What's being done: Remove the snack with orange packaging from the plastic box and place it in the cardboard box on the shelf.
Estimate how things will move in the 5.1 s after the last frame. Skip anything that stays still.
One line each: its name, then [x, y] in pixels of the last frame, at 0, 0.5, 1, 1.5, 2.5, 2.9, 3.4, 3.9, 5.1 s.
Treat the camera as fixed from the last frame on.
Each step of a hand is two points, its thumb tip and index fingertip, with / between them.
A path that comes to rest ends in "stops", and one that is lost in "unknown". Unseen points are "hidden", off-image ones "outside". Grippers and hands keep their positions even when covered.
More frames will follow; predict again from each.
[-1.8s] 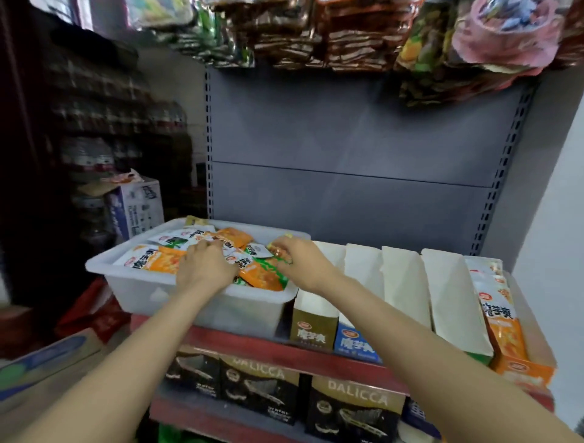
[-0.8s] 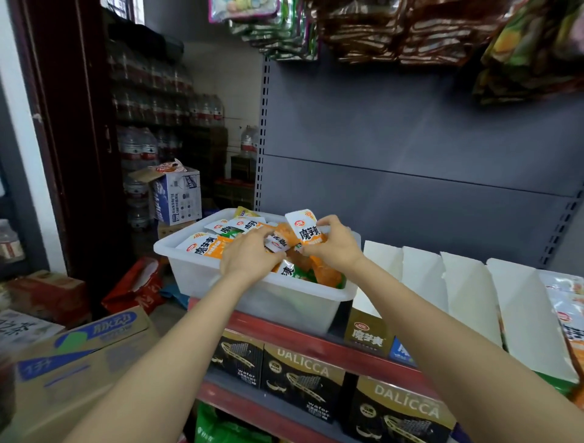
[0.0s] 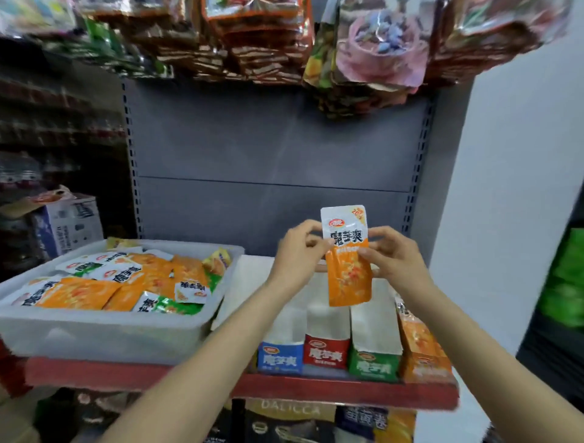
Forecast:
orange snack packet: [347, 256] [430, 268] [415, 311] [418, 317] [418, 317] [418, 317] [418, 317] [418, 317] hidden
orange snack packet: [190, 277] [190, 277] [190, 277] [190, 277] [173, 258] [173, 244] [322, 247] [434, 277] [420, 319]
left hand: [331, 238]/[332, 233] [403, 293]/[383, 259] [407, 293]/[398, 268] [253, 255]/[259, 247] [143, 237]/[143, 253] [154, 240]/[160, 239] [301, 264]/[293, 241] [377, 293]/[362, 262] [276, 268]/[282, 264]
right hand: [359, 248]/[360, 238] [443, 260]/[451, 244] [418, 309]/[419, 269] [283, 270]/[275, 255] [170, 244]/[177, 260] [196, 246]/[172, 240] [331, 249]/[345, 217] [431, 273]/[449, 234] [303, 276]/[301, 252]

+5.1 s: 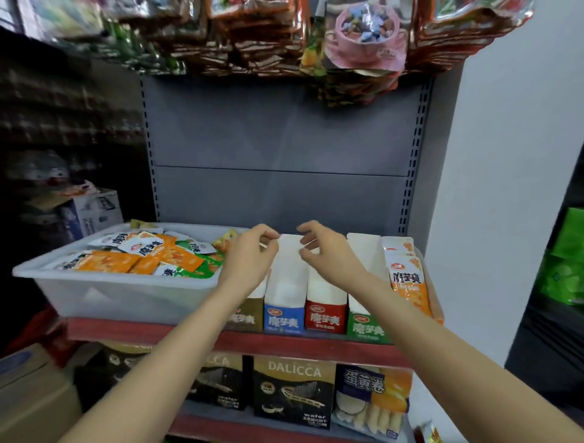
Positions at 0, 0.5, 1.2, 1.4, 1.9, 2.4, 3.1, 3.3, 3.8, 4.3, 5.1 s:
orange snack packet: hidden [147, 250] [134, 257] [137, 256] [144, 236] [261, 227] [415, 263] [412, 276] [408, 291] stops
orange snack packet: [99, 261] [99, 261] [99, 261] [99, 261] [99, 261] [99, 261] [99, 261] [99, 261] [99, 261] [99, 261] [152, 257]
left hand: [274, 238]/[280, 235] [141, 264]/[114, 236] [124, 264]/[112, 266] [112, 256]/[105, 268] [128, 238]/[132, 242] [254, 243]/[246, 208] [407, 263]/[395, 226] [403, 263]/[395, 239] [301, 242]/[306, 240] [134, 257]/[127, 244] [134, 249]/[110, 236]
right hand: [299, 246]/[298, 225] [162, 262]/[171, 240] [147, 260]/[153, 260] [153, 258]/[156, 257] [147, 225]/[134, 238] [270, 243]/[280, 202] [419, 270]/[433, 225] [411, 286]/[421, 242] [322, 263]/[313, 251] [156, 263]/[161, 244] [184, 241]/[177, 240]

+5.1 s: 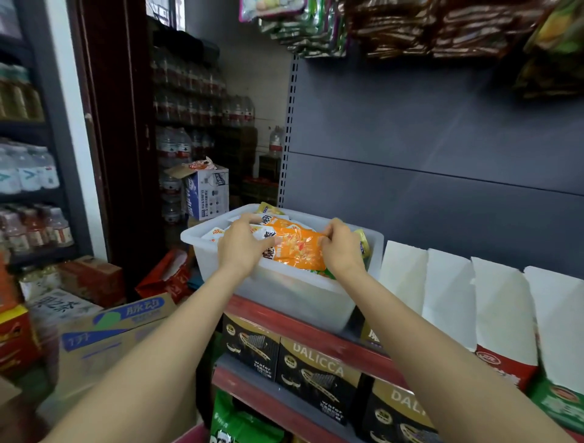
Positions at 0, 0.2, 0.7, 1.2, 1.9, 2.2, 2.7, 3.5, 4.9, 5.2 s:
orange snack packet: [291, 246] [295, 237] [433, 251] outside outside outside outside outside hidden hidden
orange snack packet: [298, 243] [298, 243] [298, 243] [298, 243] [298, 243] [298, 243] [298, 243] [349, 221] outside outside
left hand: [281, 236]/[260, 218] [289, 218]/[269, 201] [409, 232]/[390, 202] outside [565, 296]/[566, 278] [373, 237]/[374, 235] [279, 245]/[270, 220] [310, 220]/[310, 210] outside outside
right hand: [328, 236]/[322, 235] [308, 236]/[314, 228] [436, 251]/[448, 205] outside outside [420, 269]/[407, 257] [311, 241]/[309, 229] [352, 214]/[355, 207] outside outside

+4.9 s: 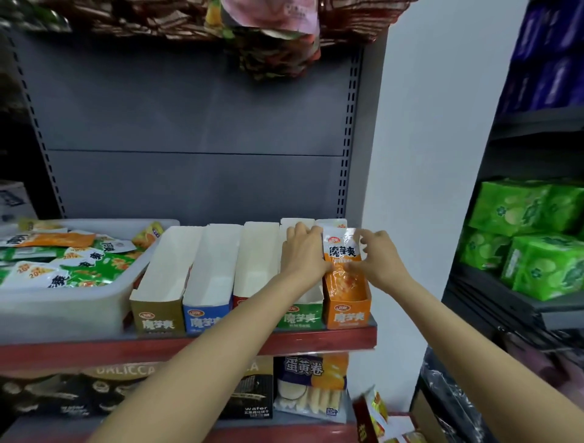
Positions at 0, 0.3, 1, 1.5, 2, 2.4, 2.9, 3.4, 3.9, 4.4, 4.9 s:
orange snack packet: [47, 240] [47, 240] [47, 240] [32, 245] [38, 245] [35, 243] [52, 237] [232, 221] [345, 244] [344, 257] [343, 270]
left hand: [336, 261]/[322, 228] [310, 238]/[305, 221] [39, 266]/[18, 227] [28, 260]/[11, 233] [26, 256]/[16, 235] [15, 245]/[10, 239] [44, 231]/[37, 218] [228, 223]/[219, 186] [341, 250]/[335, 196] [335, 256]/[328, 208] [338, 264]/[334, 222]
right hand: [343, 263]/[351, 232] [324, 237]/[326, 215] [46, 265]/[66, 230] [37, 281]/[70, 262] [42, 262]/[70, 248] [46, 247]/[68, 239] [59, 239]/[64, 233] [234, 219]/[237, 182] [347, 244]/[354, 199] [343, 259]/[352, 212] [345, 285]/[350, 227]

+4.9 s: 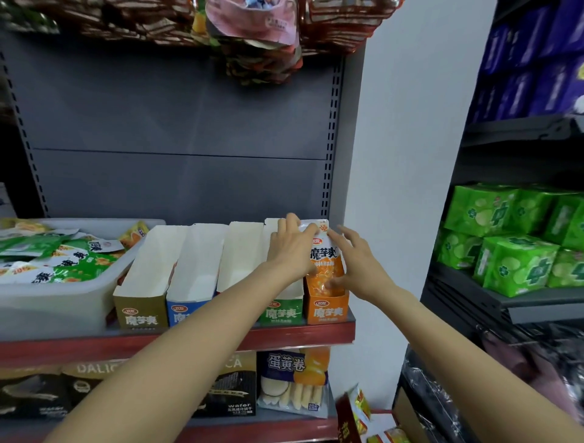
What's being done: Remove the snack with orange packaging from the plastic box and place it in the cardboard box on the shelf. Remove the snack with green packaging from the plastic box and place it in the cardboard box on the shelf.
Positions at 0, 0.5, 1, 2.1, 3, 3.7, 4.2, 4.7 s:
green snack packet: hidden hidden outside outside outside [220, 213] [273, 208] [275, 245]
left hand: [319, 262]/[316, 222] [311, 252]/[307, 217] [109, 236]/[114, 231] [1, 256]/outside outside [224, 228]/[216, 182] [269, 211]/[267, 178] [265, 233]/[267, 216]
right hand: [325, 282]/[330, 226] [317, 263]/[321, 222] [148, 250]/[137, 243] [52, 225]/[27, 222] [26, 233]/[51, 220] [243, 220]/[247, 204] [287, 216]/[296, 169] [292, 221]/[283, 218]

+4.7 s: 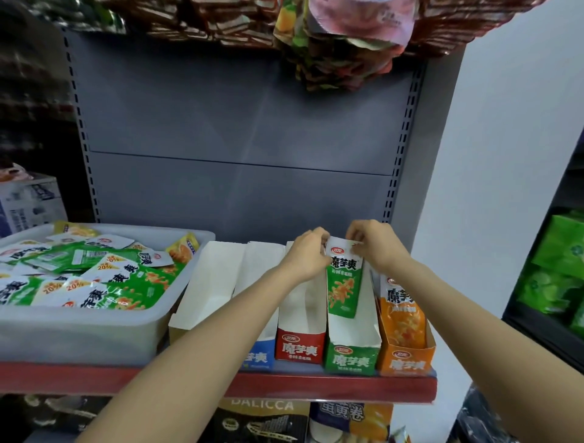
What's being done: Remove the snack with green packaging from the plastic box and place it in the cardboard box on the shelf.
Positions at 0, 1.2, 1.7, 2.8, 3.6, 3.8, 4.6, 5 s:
green snack packet: [344, 277] [326, 278] [326, 278] hidden hidden hidden hidden hidden
green snack packet: [105, 296] [98, 287] [109, 241] [347, 269] [341, 280] stops
green snack packet: [128, 276] [128, 276] [128, 276] [128, 276] [128, 276] [128, 276] [110, 274] [168, 235]
left hand: [327, 258]/[328, 238] [89, 270]/[80, 263] [86, 236]/[72, 217] [333, 237]/[331, 233] [214, 234]/[218, 232] [128, 253]/[128, 247] [80, 263]/[70, 248] [139, 225]/[140, 214]
right hand: [358, 247]/[349, 242] [112, 293]/[122, 281] [142, 228]/[141, 228] [362, 232]/[365, 229] [233, 242]/[224, 237] [159, 270]/[150, 273] [116, 262]/[116, 260] [177, 223]/[182, 204]

